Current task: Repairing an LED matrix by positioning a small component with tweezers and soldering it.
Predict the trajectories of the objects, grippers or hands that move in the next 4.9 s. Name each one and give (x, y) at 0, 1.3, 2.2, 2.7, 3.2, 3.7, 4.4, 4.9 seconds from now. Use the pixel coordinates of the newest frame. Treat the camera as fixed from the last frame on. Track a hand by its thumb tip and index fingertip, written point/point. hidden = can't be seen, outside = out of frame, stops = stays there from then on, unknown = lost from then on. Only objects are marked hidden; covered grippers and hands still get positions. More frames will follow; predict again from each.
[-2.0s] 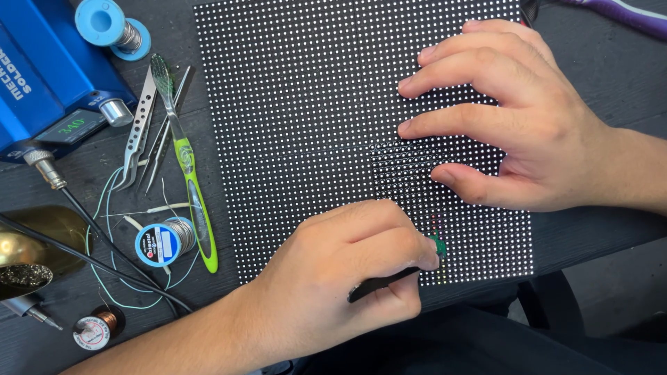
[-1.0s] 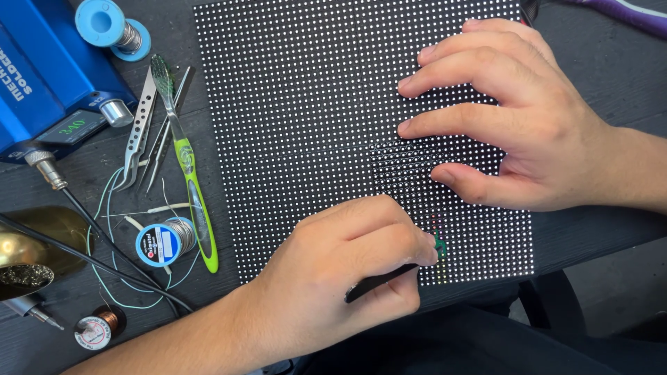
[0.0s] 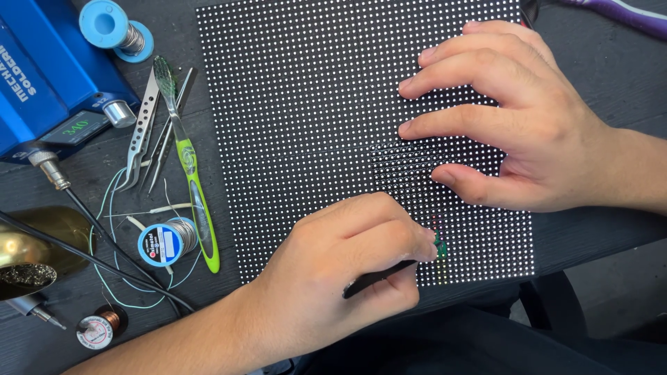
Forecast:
black tweezers: (382, 274) (382, 276) (409, 284) (439, 307) (446, 319) (444, 295) (445, 301) (451, 324)
left hand: (417, 257)/(429, 255) (411, 259)/(428, 256) (455, 277)/(464, 243) (473, 275)/(466, 264) (480, 278)/(470, 263) (490, 274)/(474, 266) (494, 276)/(477, 268) (485, 282)/(480, 268)
right hand: (439, 178)/(409, 134) (439, 178)/(408, 134) (452, 175)/(422, 133) (463, 175)/(438, 134) (469, 173)/(444, 135) stops

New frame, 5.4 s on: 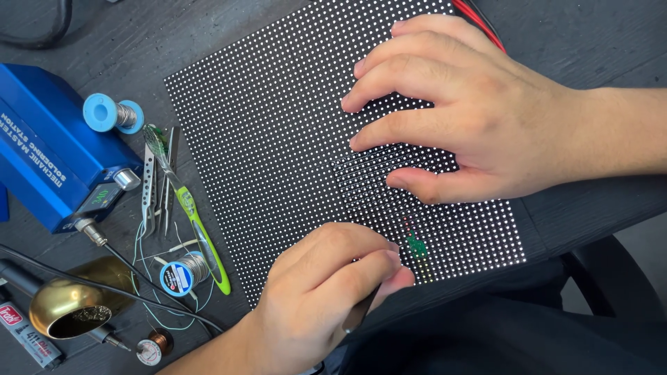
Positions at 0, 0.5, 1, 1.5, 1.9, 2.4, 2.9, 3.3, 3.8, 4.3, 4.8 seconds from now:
black tweezers: (363, 307) (368, 317) (369, 317) (361, 294) (363, 301) (363, 305) (358, 300) (361, 293) (360, 290) (342, 317) (329, 331)
left hand: (408, 274)/(395, 267) (409, 274)/(397, 266) (410, 274)/(399, 268) (406, 274)/(393, 263) (408, 273)/(396, 266) (411, 276)/(394, 267) (404, 271)/(389, 264) (404, 267)/(391, 260) (404, 268)/(392, 259) (390, 270)/(386, 263) (382, 265)/(378, 278)

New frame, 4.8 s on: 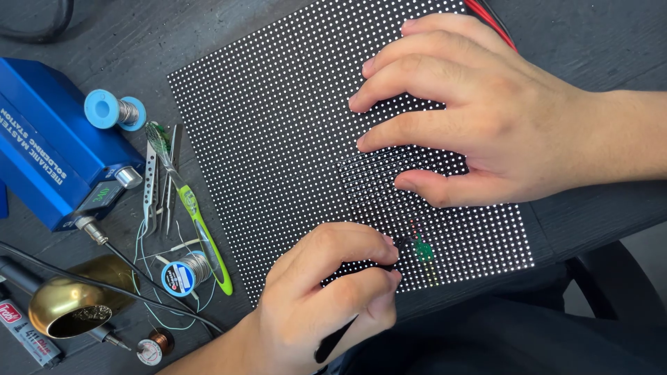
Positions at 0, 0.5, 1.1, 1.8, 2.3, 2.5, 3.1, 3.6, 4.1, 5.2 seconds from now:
black tweezers: (336, 336) (311, 341) (318, 359) (316, 360) (306, 345) (306, 344) (302, 341) (301, 336) (319, 311) (324, 294)
left hand: (391, 269)/(386, 283) (386, 288)/(388, 288) (395, 289)/(389, 295) (395, 294)/(389, 296) (385, 287)/(383, 291) (384, 286)/(382, 291) (383, 281)/(381, 290) (384, 278)/(378, 286) (385, 273)/(377, 281) (378, 267)/(374, 280)

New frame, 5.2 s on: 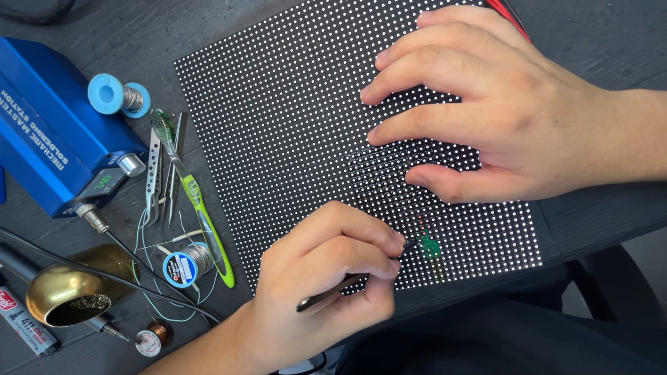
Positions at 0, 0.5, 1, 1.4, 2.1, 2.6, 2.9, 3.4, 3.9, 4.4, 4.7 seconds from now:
black tweezers: (339, 286) (341, 278) (342, 277) (344, 277) (343, 275) (348, 273) (347, 268) (347, 273) (347, 275) (345, 268) (353, 275)
left hand: (395, 260)/(392, 273) (395, 259)/(391, 272) (394, 257)/(391, 271) (398, 260)/(391, 270) (396, 258)/(390, 271) (399, 263)/(393, 274) (399, 262)/(392, 271) (398, 265)/(391, 273) (398, 262)/(391, 272) (396, 259)/(388, 268) (402, 273)/(392, 251)

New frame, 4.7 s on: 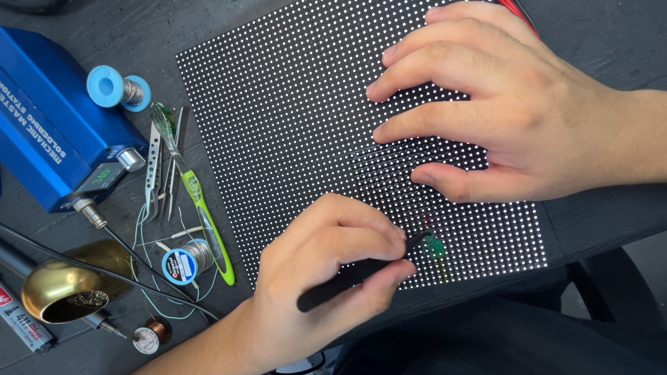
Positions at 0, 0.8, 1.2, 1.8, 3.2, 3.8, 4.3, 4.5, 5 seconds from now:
black tweezers: (357, 273) (348, 321) (334, 323) (320, 324) (313, 325) stops
left hand: (407, 271)/(398, 249) (381, 269)/(388, 278) (374, 271)/(377, 279) (367, 270)/(364, 278) (360, 270)/(360, 276) stops
right hand: (414, 175)/(385, 137) (406, 173)/(379, 137) (402, 178)/(371, 138) (396, 179)/(367, 139) stops

